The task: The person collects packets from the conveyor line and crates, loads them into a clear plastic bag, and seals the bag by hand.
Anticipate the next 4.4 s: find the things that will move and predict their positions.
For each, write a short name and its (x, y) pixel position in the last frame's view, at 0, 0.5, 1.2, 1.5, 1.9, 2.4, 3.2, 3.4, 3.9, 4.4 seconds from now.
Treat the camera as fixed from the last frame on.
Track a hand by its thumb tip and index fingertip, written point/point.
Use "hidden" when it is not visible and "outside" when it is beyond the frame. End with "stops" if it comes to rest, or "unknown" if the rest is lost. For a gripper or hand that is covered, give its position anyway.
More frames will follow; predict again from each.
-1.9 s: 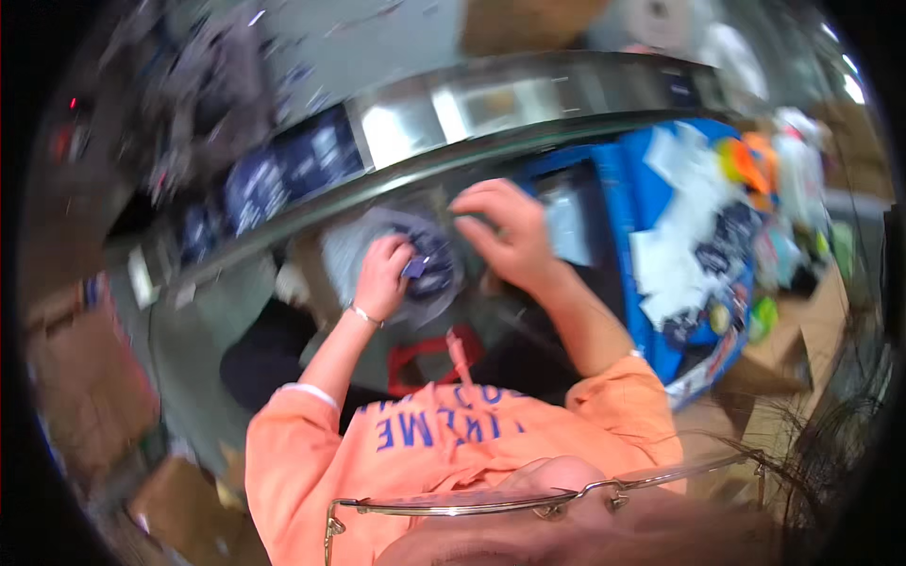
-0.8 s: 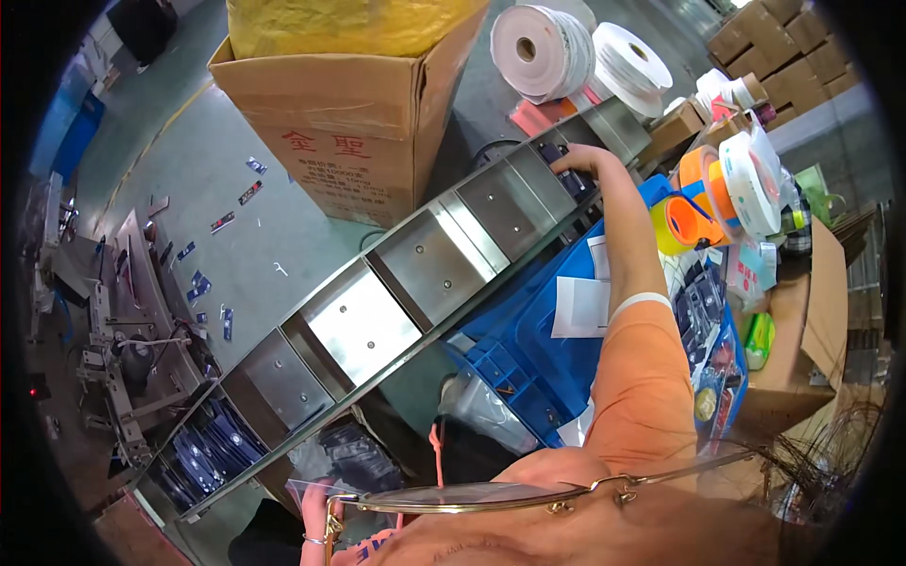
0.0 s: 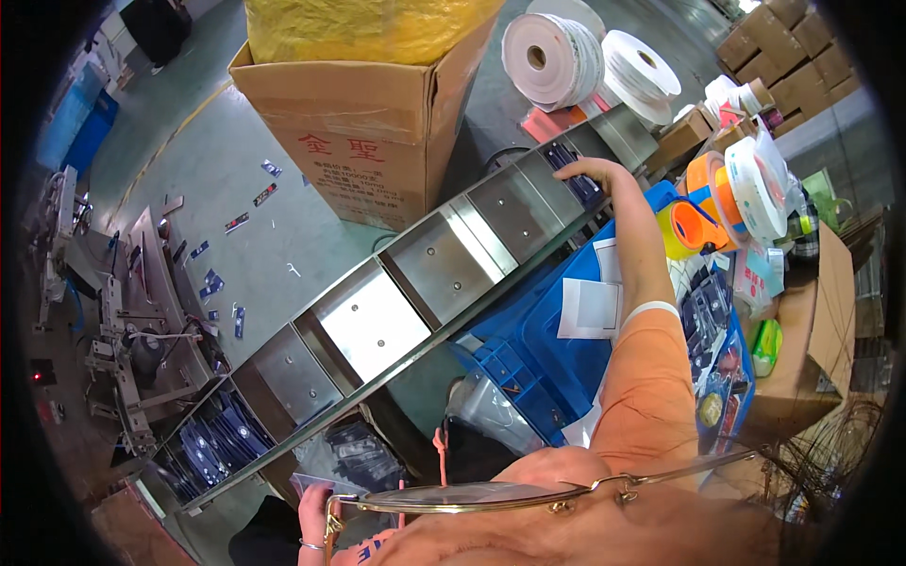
clear plastic zip bag: (351, 458) (369, 471) (369, 471) (369, 471) (369, 471) (369, 471) (369, 471) (377, 467) (381, 463) (392, 455)
stack of dark blue packets: (573, 170) (575, 169) (575, 174) (606, 160) (455, 493) outside (343, 508) (366, 482) (349, 490) hidden
left hand: (338, 501)/(330, 488) (313, 502)/(312, 500) (551, 142)/(537, 163) (576, 120)/(586, 137) (428, 403)/(417, 338) outside (368, 484)/(345, 463) (397, 474)/(397, 461) (395, 482)/(376, 457) (329, 451)/(349, 447)
right hand: (557, 176)/(557, 173) (561, 180)/(556, 170) (548, 157)/(545, 180) (580, 151)/(565, 142) (405, 407)/(412, 324) outside/(360, 558) (384, 480)/(384, 456) (404, 469)/(394, 454) (395, 440)/(389, 435) (392, 421)/(377, 426)

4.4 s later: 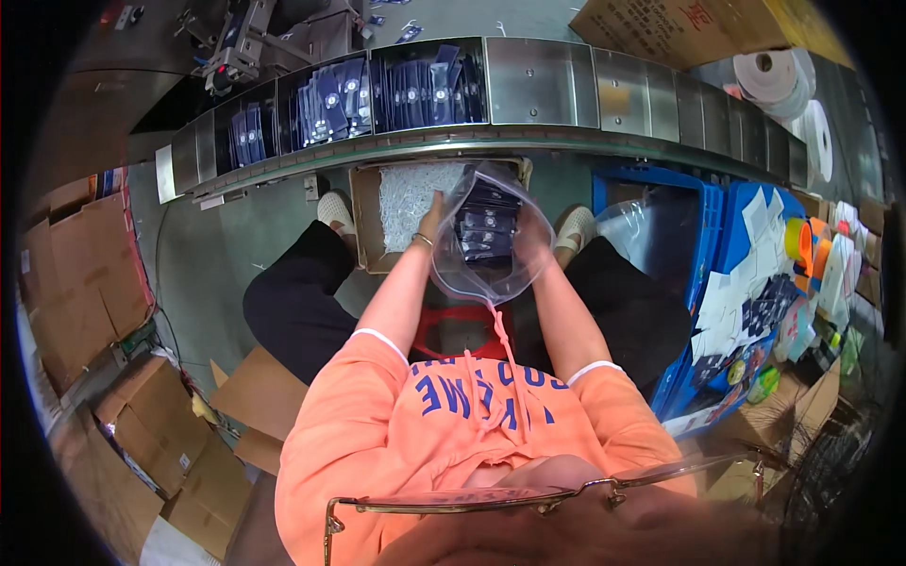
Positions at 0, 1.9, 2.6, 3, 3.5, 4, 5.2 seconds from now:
clear plastic zip bag: (490, 233) (480, 212) hidden hidden (510, 235) stops
pile of dark blue packets: (769, 304) (769, 304) (753, 287) (760, 291) (761, 274) (783, 297) (498, 363)
left hand: (437, 192)/(451, 202) (411, 217)/(415, 189) (752, 313)/(756, 300) (748, 297)/(766, 273) (761, 295)/(757, 267) (785, 322)/(787, 308) (503, 377)/(487, 316)
right hand: (532, 199)/(507, 196) (737, 108)/(733, 110) (781, 314)/(780, 320) (778, 286)/(787, 292) (771, 278)/(773, 281) (787, 316)/(789, 305) (509, 379)/(530, 332)

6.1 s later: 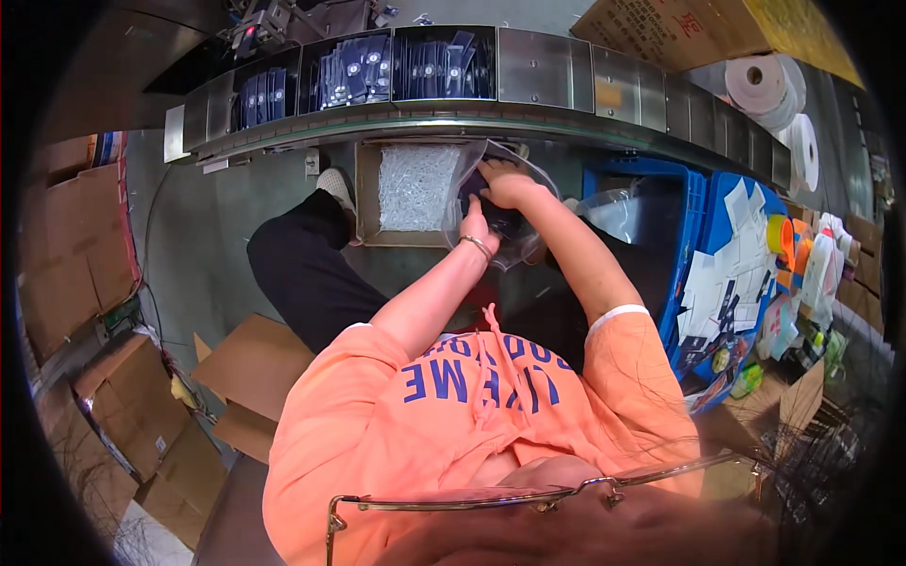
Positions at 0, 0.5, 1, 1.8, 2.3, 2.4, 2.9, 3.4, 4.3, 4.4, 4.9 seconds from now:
clear plastic zip bag: (498, 207) (498, 207) (500, 205) (490, 204) (460, 195) (456, 192) (526, 228) stops
small bunch of dark blue packets: (692, 351) (692, 351) (692, 351) (692, 351) (692, 351) (692, 351) (692, 351) (686, 350) (696, 348) (700, 343) (687, 307)
left hand: (470, 192)/(491, 196) (467, 215)/(467, 210) (470, 177)/(485, 186) (482, 208)/(480, 201) (468, 227)/(486, 197) (463, 226)/(484, 180) (588, 223)/(595, 216) (678, 355)/(703, 338) (694, 342)/(689, 339) (693, 335)/(690, 333) (690, 312)/(685, 309)
right hand: (483, 196)/(482, 162) (592, 157)/(582, 149) (539, 180)/(518, 181) (532, 189)/(537, 177) (564, 247)/(595, 215) (634, 290)/(661, 270) (694, 351)/(705, 357) (689, 344)/(701, 342) (686, 365)/(696, 362) (688, 363)/(696, 360) (708, 333)/(729, 318)

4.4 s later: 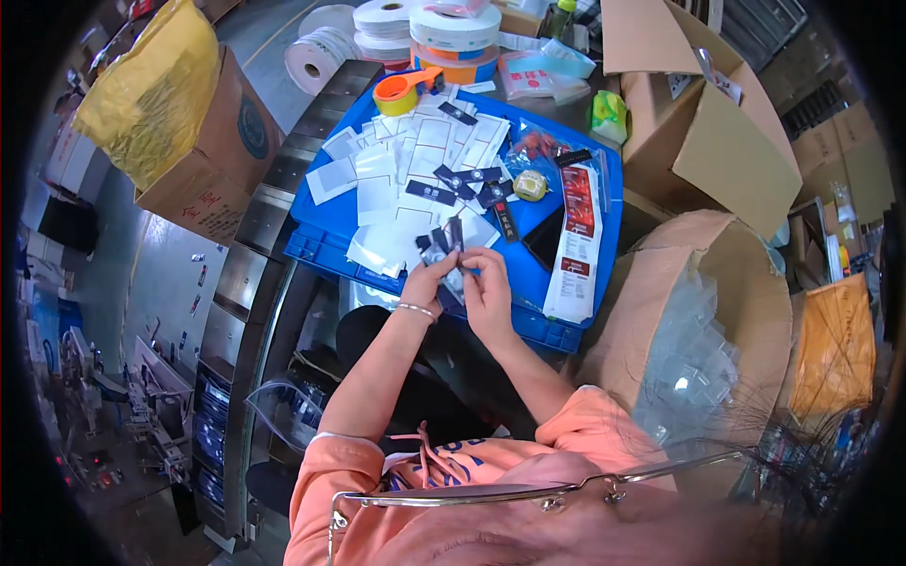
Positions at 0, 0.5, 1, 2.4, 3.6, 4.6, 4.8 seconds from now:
small bunch of dark blue packets: (446, 255) (400, 270) (384, 279) (324, 393) (317, 440) (292, 393) (295, 388)
left hand: (451, 252)/(457, 249) (415, 261)/(418, 261) (402, 269)/(404, 270) (325, 373)/(330, 373) (356, 443)/(362, 432) (318, 398)/(311, 392) (315, 389)/(317, 384)
right hand: (469, 271)/(467, 261) (497, 200)/(480, 171) (489, 176)/(488, 171) (424, 213)/(430, 208) (358, 463)/(322, 421) (329, 389)/(316, 368) (326, 390)/(313, 375)

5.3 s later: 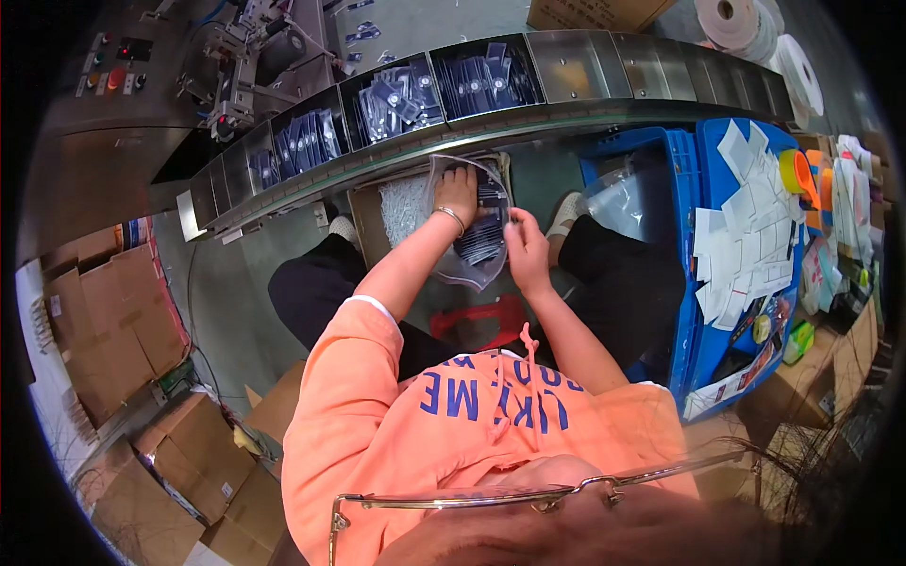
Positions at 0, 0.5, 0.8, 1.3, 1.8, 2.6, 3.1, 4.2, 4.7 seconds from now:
clear plastic zip bag: (471, 222) (481, 222) (486, 219) (503, 243) (497, 230) (484, 215) (487, 212) hidden (443, 223)
stack of dark blue packets: (486, 79) (486, 79) (486, 79) (486, 79) (486, 79) (486, 79) (486, 79) (504, 78) (499, 76)
left hand: (481, 206)/(474, 170) (425, 183)/(440, 196) (441, 184)/(466, 203) (469, 224)/(467, 216) (465, 214)/(465, 208) (488, 204)/(475, 167) (478, 221)/(500, 191) unknown
right hand: (512, 225)/(514, 208) (515, 182)/(493, 186) (520, 175)/(501, 171) (539, 219)/(518, 221) (519, 205)/(500, 208) (521, 232)/(536, 190) (523, 228)/(528, 190) (483, 62)/(548, 53) (476, 78)/(535, 40)

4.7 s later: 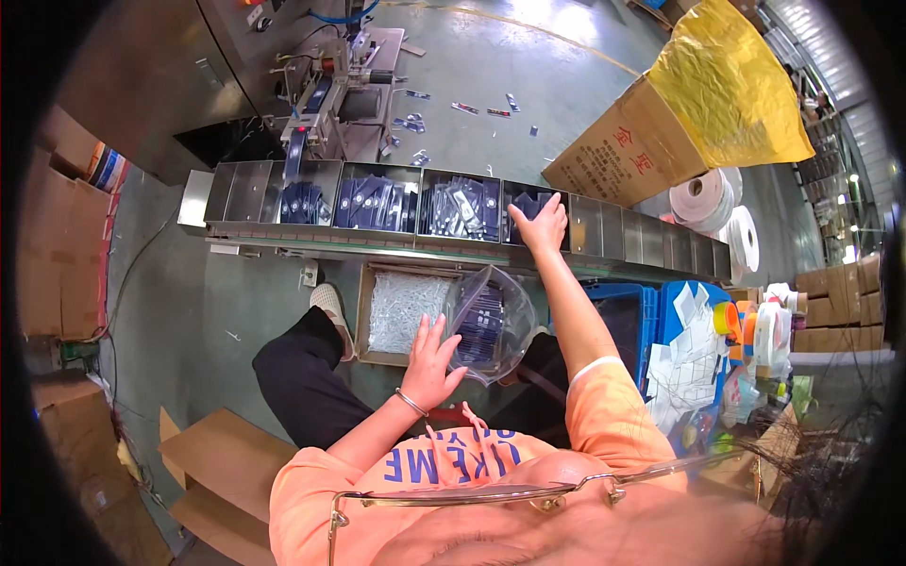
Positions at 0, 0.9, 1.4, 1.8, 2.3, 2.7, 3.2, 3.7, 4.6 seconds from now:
clear plastic zip bag: (490, 323) hidden hidden (491, 323) (491, 323) (493, 325) (489, 328) (468, 326) (489, 319)
stack of dark blue packets: (531, 216) (529, 216) (519, 217) (526, 215) (539, 211) (571, 265) (476, 324) (467, 322) hidden
right hand: (511, 211)/(563, 196) (516, 193)/(544, 199) (503, 212)/(529, 202) (510, 214)/(533, 203) (543, 210)/(558, 196) (574, 273)/(576, 246) (474, 338)/(466, 290) (508, 303)/(486, 301) (450, 202)/(491, 195)

